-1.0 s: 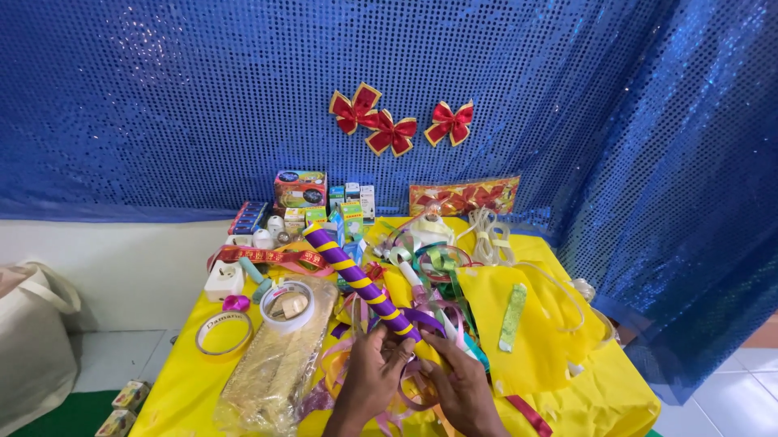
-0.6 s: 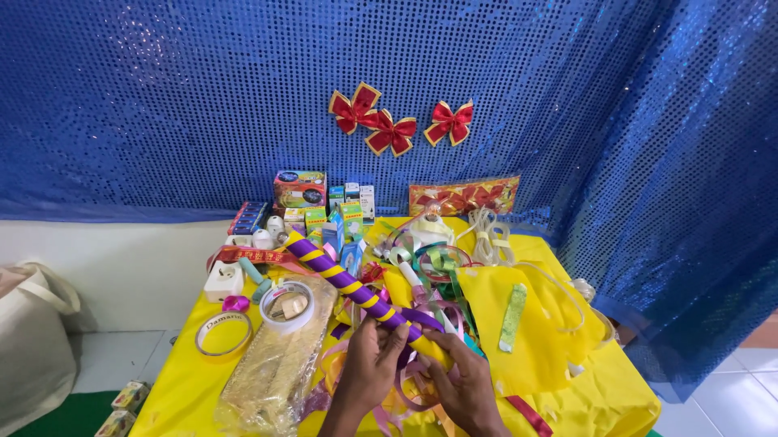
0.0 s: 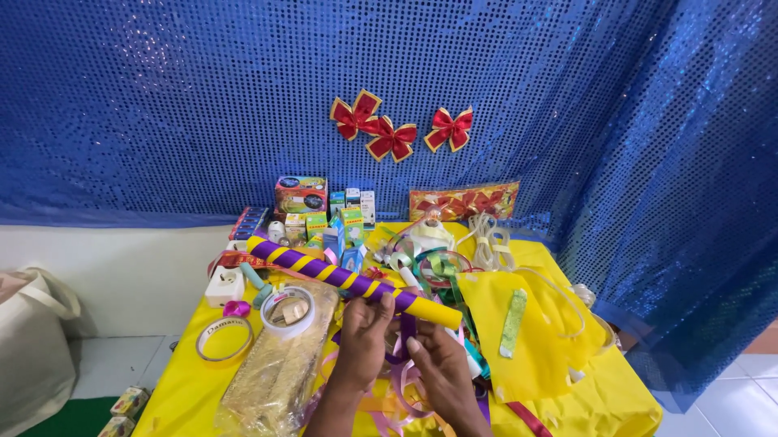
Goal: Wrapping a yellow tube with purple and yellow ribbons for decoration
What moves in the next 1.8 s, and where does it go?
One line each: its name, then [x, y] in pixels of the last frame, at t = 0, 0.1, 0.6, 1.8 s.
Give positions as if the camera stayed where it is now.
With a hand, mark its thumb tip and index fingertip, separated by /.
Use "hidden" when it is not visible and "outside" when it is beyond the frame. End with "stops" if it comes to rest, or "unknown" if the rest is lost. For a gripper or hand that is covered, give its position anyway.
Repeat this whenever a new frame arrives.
yellow tube with purple spiral wrap: [354, 283] [348, 280] [336, 280] [340, 281]
left hand: [393, 295]/[413, 293] [387, 292]/[404, 289] [382, 291]/[386, 279] [391, 295]/[391, 278]
right hand: [406, 343]/[400, 330] [408, 345]/[406, 350] [411, 358]/[404, 358] [418, 361]/[417, 373]

